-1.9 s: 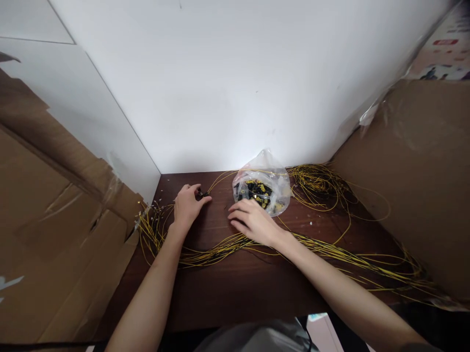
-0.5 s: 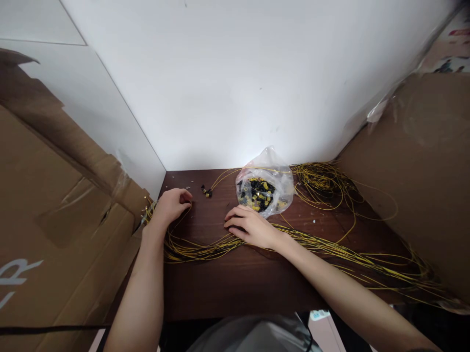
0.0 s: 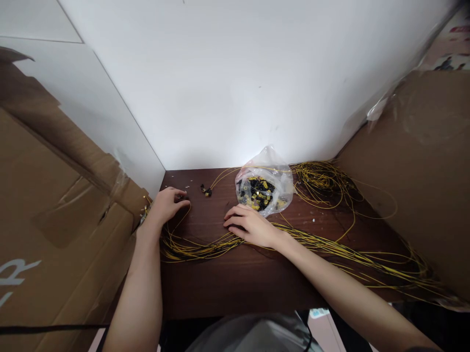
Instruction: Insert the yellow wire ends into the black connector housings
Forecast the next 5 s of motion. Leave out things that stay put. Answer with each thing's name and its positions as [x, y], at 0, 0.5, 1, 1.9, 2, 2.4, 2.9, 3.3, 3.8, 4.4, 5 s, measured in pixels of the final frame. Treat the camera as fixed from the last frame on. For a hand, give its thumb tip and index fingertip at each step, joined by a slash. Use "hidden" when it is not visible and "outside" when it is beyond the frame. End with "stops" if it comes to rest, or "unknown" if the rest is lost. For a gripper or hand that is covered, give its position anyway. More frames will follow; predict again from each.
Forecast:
yellow and black wire: [189, 210] [189, 207] [198, 201] [215, 215] [216, 215] [211, 207] [209, 207] [209, 209] [213, 209] [227, 219] [224, 221]
left hand: [189, 201]/[187, 196] [178, 200]/[181, 199] [193, 190]/[197, 191] [216, 204]/[218, 203] [212, 205]/[216, 201] [198, 203]/[203, 203] [191, 203]/[198, 201] [196, 199]/[200, 189] [210, 196]/[212, 192] [232, 202]/[228, 193] [234, 206]/[232, 208]
right hand: [230, 229]/[225, 228] [230, 229]/[225, 228] [230, 229]/[225, 228] [220, 224]/[213, 209] [220, 223]/[215, 209] [221, 223]/[214, 211] [222, 223]/[214, 213] [221, 222]/[214, 214] [229, 208]/[224, 214] [233, 205]/[231, 200] [234, 208]/[233, 206]

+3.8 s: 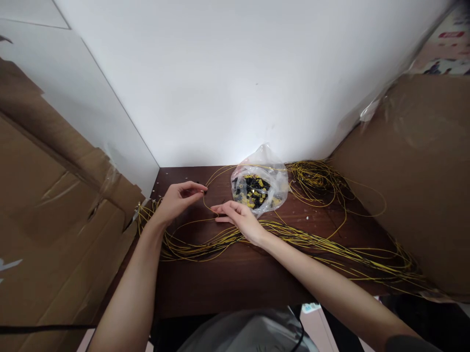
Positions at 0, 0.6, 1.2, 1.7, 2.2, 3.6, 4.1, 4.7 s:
yellow and black wire: [208, 207] [222, 217] [219, 218] [236, 200] [247, 182] [225, 205] [224, 200] [224, 205]
left hand: [205, 194]/[207, 190] [227, 200]/[223, 191] [229, 204]/[227, 206] [235, 212]/[236, 216] [222, 192]/[230, 199] [227, 199]/[225, 199] [231, 201]/[230, 201] [232, 201]/[231, 204]
right hand: [224, 206]/[219, 212] [228, 203]/[226, 198] [229, 206]/[228, 203] [246, 186]/[247, 188] [281, 168]/[283, 174] [225, 214]/[225, 214] [231, 205]/[227, 209] [225, 216]/[228, 223]

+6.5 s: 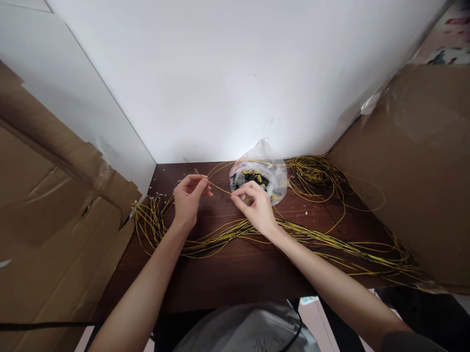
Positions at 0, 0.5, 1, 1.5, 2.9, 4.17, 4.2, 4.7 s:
yellow and black wire: [222, 189] [219, 190] [228, 191] [225, 192] [228, 196] [239, 200] [239, 200] [230, 193]
left hand: [209, 181]/[207, 179] [192, 175]/[190, 175] [232, 203]/[233, 195] [216, 185]/[214, 185] [214, 182]/[216, 182] [234, 196]/[236, 196] [235, 197]/[237, 199] [202, 179]/[205, 180]
right hand: [236, 196]/[232, 198] [234, 198]/[234, 199] [236, 196]/[235, 198] [236, 197]/[234, 199] [237, 198]/[236, 201] [244, 204]/[244, 205] [243, 205]/[243, 205] [249, 200]/[248, 202]

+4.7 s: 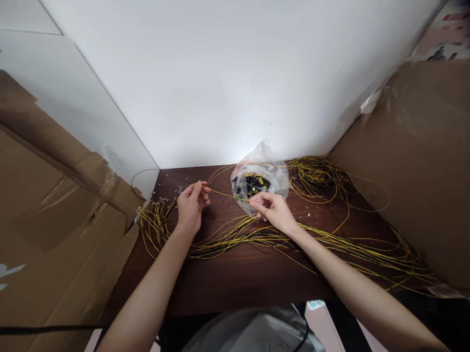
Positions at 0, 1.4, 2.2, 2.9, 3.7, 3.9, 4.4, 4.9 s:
yellow and black wire: [231, 197] [245, 204] stops
left hand: [204, 183]/[206, 184] [243, 208]/[247, 209] [242, 204]/[244, 207] [243, 204]/[244, 208] [243, 205]/[247, 205] [245, 206]/[248, 204] [244, 206]/[246, 205] [244, 205]/[243, 206]

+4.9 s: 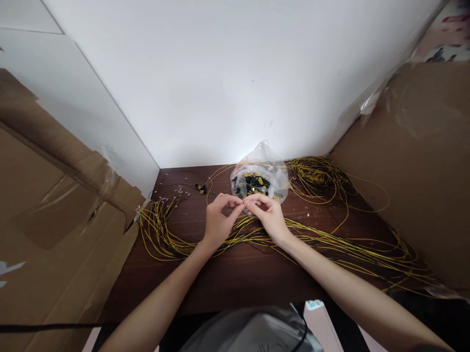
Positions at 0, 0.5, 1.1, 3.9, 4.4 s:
yellow and black wire: [244, 203] [242, 201] [243, 205] [252, 196] [258, 193]
left hand: [243, 205]/[243, 205] [237, 199]/[236, 195] [240, 207]/[245, 206] [220, 172]/[213, 164] [236, 192]/[240, 188]
right hand: [245, 203]/[244, 202] [252, 197]/[249, 201] [244, 208]/[242, 207] [253, 195]/[253, 199] [261, 191]/[259, 195]

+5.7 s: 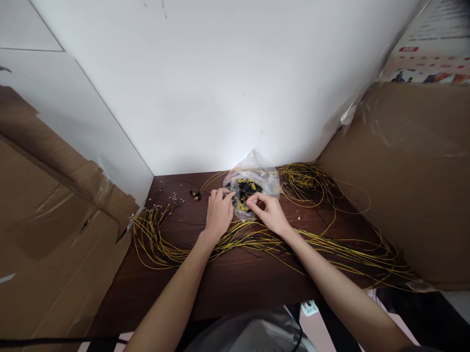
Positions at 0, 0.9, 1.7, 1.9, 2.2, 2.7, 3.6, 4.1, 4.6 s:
black connector housing: [234, 195] [243, 200] [244, 203] [244, 203] [245, 203] stops
left hand: [230, 202]/[237, 194] [241, 203]/[247, 199] [244, 205]/[249, 201] [244, 206]/[250, 202] [244, 206]/[250, 202] [245, 205]/[251, 202] [247, 204]/[252, 202] [247, 204]/[251, 201] [244, 202]/[246, 198]
right hand: [249, 202]/[247, 205] [247, 203]/[246, 205] [247, 204]/[247, 207] [248, 204]/[248, 206] [248, 203]/[251, 194] [247, 204]/[255, 195] [248, 204]/[254, 201] [248, 203]/[252, 202] [248, 202]/[248, 206]

